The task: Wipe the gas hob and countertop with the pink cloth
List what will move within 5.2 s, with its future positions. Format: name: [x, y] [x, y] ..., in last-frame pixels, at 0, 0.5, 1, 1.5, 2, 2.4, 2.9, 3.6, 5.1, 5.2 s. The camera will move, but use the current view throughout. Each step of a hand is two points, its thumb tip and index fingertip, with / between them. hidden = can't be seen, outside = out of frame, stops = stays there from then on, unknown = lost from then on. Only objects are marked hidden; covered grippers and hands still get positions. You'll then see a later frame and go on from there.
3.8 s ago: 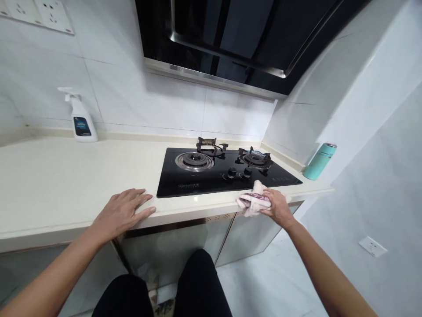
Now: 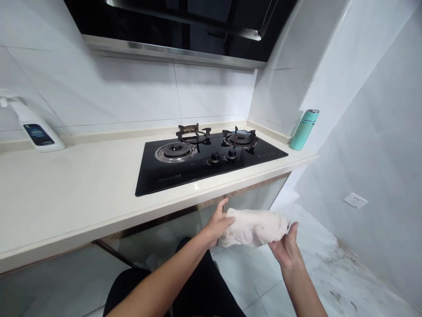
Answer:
pink cloth: [254, 228] [240, 243] [243, 193] [237, 176] [183, 193] [192, 161] [195, 171] [145, 207] [150, 210] [149, 213]
left hand: [238, 221]/[231, 204] [225, 228]/[228, 225] [215, 170]/[216, 170] [164, 189]/[166, 186] [126, 198]/[129, 192] [123, 203]/[128, 201] [122, 203]/[127, 199] [103, 199]/[111, 194] [167, 211]/[158, 193] [164, 214]/[155, 196]
right hand: [288, 220]/[270, 215] [255, 243]/[249, 225] [249, 164]/[252, 162] [234, 167]/[236, 161] [169, 189]/[175, 178] [188, 150]/[189, 141] [177, 171]/[182, 164] [137, 222]/[131, 218] [186, 187]/[186, 179] [187, 187]/[186, 179]

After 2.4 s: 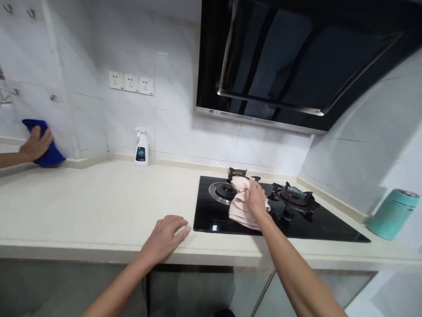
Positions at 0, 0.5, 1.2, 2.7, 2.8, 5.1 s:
pink cloth: [247, 204] [247, 216] [204, 240] [205, 246] [204, 248] [189, 183]
left hand: [188, 228]/[189, 226] [189, 227]/[189, 224] [175, 217]/[178, 213] [223, 254]/[215, 229] [219, 257]/[212, 231] [201, 178]/[196, 175]
right hand: [246, 192]/[246, 183] [230, 210]/[233, 204] [195, 255]/[191, 247] [235, 232]/[234, 221] [235, 232]/[234, 221] [232, 246]/[232, 227]

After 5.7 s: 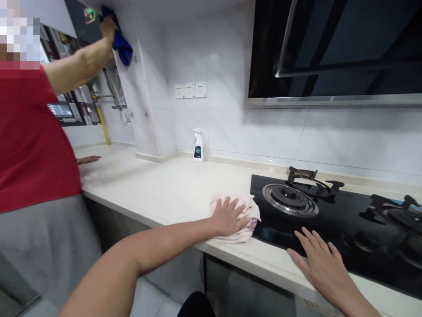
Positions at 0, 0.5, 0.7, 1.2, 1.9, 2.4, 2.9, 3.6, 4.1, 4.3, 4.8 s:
pink cloth: [235, 217] [229, 209] [219, 197] [155, 206] [210, 238] [180, 226] [222, 242] [232, 247] [347, 290] outside [274, 260]
left hand: [250, 220]/[247, 205] [240, 209]/[236, 196] [228, 195]/[222, 186] [164, 197]/[156, 193] [211, 241]/[204, 230] [180, 224]/[175, 218] [223, 245]/[218, 232] [200, 252]/[200, 236] [223, 223]/[221, 223] [229, 223]/[225, 223] [232, 224]/[229, 219]
right hand: [292, 254]/[296, 237] [293, 254]/[296, 235] [295, 256]/[297, 236] [305, 270]/[296, 254] [294, 250]/[296, 233] [293, 249]/[295, 232] [293, 246]/[296, 233] [210, 259]/[212, 231] [322, 306]/[322, 278] outside/[405, 308] [247, 266]/[261, 247]

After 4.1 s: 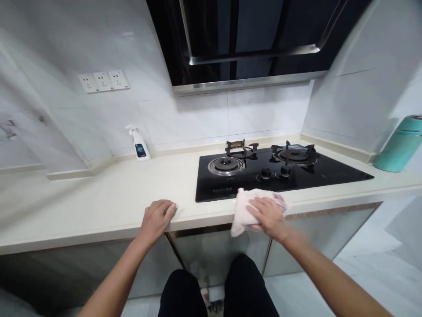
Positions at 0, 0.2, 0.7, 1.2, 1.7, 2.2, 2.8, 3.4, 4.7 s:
pink cloth: [257, 208] [296, 203] [218, 213] [301, 200] [269, 204] [319, 197] [254, 199] [250, 185] [238, 205]
left hand: [174, 206]/[174, 208] [179, 204]/[178, 206] [182, 204]/[181, 202] [181, 203]/[182, 199] [221, 206]/[221, 201] [225, 207]/[223, 202] [223, 203]/[220, 193] [219, 198]/[215, 188] [202, 190]/[206, 191]
right hand: [247, 224]/[245, 208] [283, 218]/[282, 202] [200, 228]/[207, 209] [290, 202]/[286, 194] [264, 204]/[263, 197] [314, 190]/[307, 186] [239, 191]/[241, 189] [231, 173]/[236, 173] [228, 202]/[232, 198]

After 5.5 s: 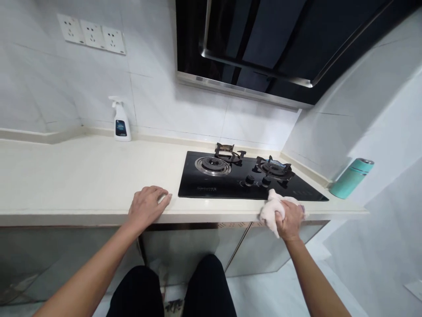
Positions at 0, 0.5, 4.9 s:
pink cloth: [278, 211] [247, 214] [140, 206]
left hand: [170, 196]/[169, 197] [174, 195]/[171, 194] [146, 207]/[141, 193]
right hand: [274, 212]/[274, 203] [239, 222]/[242, 208] unknown

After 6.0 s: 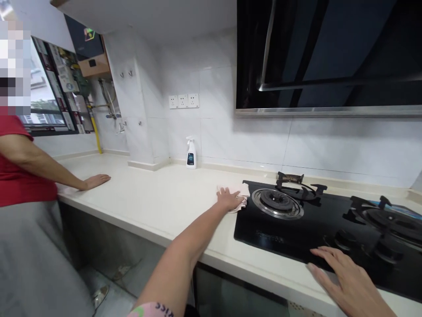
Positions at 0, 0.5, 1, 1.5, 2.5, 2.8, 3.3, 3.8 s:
pink cloth: [233, 197] [210, 232] [227, 207] [251, 214] [279, 235] [300, 224] [313, 212] [274, 226]
left hand: [246, 197]/[239, 191] [212, 238]/[216, 223] [230, 200]/[231, 197] [261, 226]/[259, 213] [224, 224]/[226, 219] [217, 229]/[219, 222] stops
right hand: [312, 268]/[311, 254] [313, 271]/[311, 254] [311, 264]/[309, 252] [313, 262]/[309, 251] [266, 225]/[271, 223] [298, 211]/[300, 215] [296, 198]/[309, 203] [253, 221]/[265, 214]

